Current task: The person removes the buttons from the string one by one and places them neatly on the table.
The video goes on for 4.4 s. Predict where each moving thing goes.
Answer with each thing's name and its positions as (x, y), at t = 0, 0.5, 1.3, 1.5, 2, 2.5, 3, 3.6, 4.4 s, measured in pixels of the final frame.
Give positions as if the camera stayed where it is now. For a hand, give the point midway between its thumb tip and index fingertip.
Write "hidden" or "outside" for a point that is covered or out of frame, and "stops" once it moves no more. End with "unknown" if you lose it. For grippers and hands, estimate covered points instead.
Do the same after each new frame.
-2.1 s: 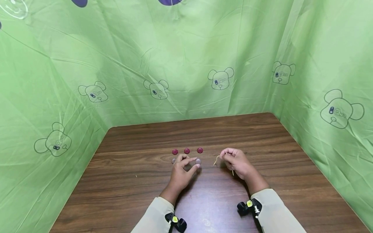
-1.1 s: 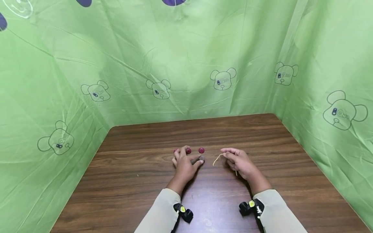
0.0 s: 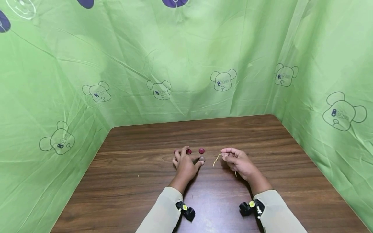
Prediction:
yellow string: (220, 155) (219, 155) (219, 162) stops
light pink button: hidden hidden (219, 156) (219, 156) (218, 158) (214, 160) (211, 163) stops
left hand: (201, 161) (201, 160) (203, 159) (204, 159) (207, 161) (209, 164) stops
right hand: (222, 157) (222, 157) (218, 157) (219, 158) (218, 159) (215, 162) (213, 165) stops

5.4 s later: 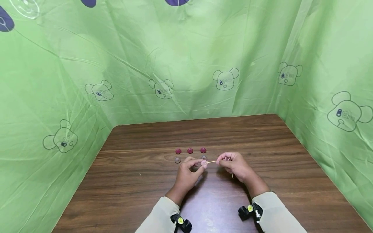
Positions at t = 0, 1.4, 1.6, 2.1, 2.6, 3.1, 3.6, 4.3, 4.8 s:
yellow string: (214, 162) (217, 159) (217, 157) (219, 154) (218, 159) stops
light pink button: (204, 162) (187, 162) (186, 163) (182, 166) (180, 167) (178, 169) stops
left hand: (205, 165) (187, 164) (185, 165) (182, 168) (180, 169) (178, 170) (176, 170) stops
right hand: (217, 165) (220, 161) (221, 159) (224, 154) (219, 154) (219, 156) stops

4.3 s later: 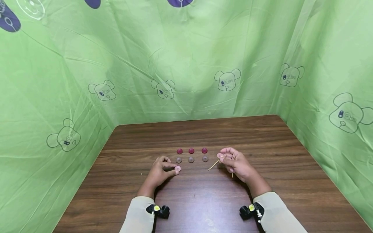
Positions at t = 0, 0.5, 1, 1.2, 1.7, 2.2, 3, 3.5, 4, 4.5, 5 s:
light pink button: (220, 156) (220, 157) (219, 156) (219, 156) (218, 157) (217, 158) (216, 159) (216, 159) (215, 159) (215, 160) (214, 163)
left hand: (177, 171) (176, 171) (176, 170) (176, 168) (176, 167) (176, 165) (190, 163) (201, 162) (208, 163) (212, 163) (213, 165)
right hand: (219, 156) (219, 158) (219, 159) (219, 159) (217, 159) (217, 160) (216, 161) (215, 161) (215, 162) (215, 163) (215, 165)

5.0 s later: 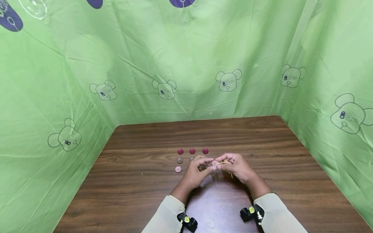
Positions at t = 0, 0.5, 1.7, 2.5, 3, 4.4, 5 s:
yellow string: (221, 163) (222, 163) (219, 162) (217, 161) (216, 159) (223, 156) (224, 152)
light pink button: (215, 163) (215, 164) (209, 163) (206, 162) (200, 162) (193, 166) (191, 167)
left hand: (214, 165) (215, 166) (210, 165) (206, 165) (200, 165) (192, 168) (191, 169)
right hand: (216, 166) (217, 167) (218, 165) (220, 163) (222, 162) (223, 159) (226, 159)

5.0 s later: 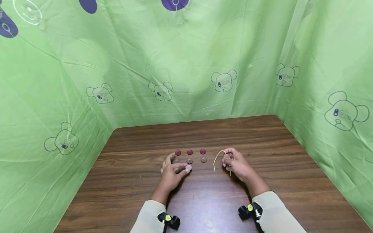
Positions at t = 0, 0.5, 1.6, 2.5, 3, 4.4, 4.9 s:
yellow string: (220, 152) (217, 154) (216, 156) (215, 156) (214, 157) (214, 167) (214, 167)
light pink button: (227, 157) (225, 158) (224, 159) (223, 157) (222, 158) (217, 160) (215, 161)
left hand: (188, 169) (188, 172) (187, 173) (187, 169) (182, 162) (205, 165) (209, 165)
right hand: (223, 159) (220, 161) (221, 161) (220, 158) (219, 159) (215, 160) (216, 163)

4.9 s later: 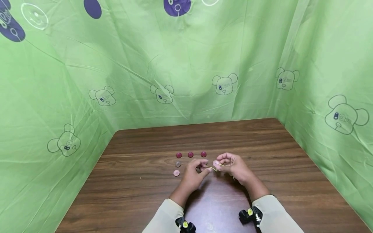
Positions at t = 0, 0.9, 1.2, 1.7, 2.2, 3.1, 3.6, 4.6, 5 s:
yellow string: (214, 169) (212, 166) (212, 166) (216, 165) (217, 162) (221, 156) (227, 154) stops
light pink button: (216, 163) (214, 165) (214, 165) (212, 166) (210, 167) (207, 167) (206, 167) stops
right hand: (216, 165) (215, 166) (215, 167) (217, 166) (220, 161) (228, 152) (232, 150) stops

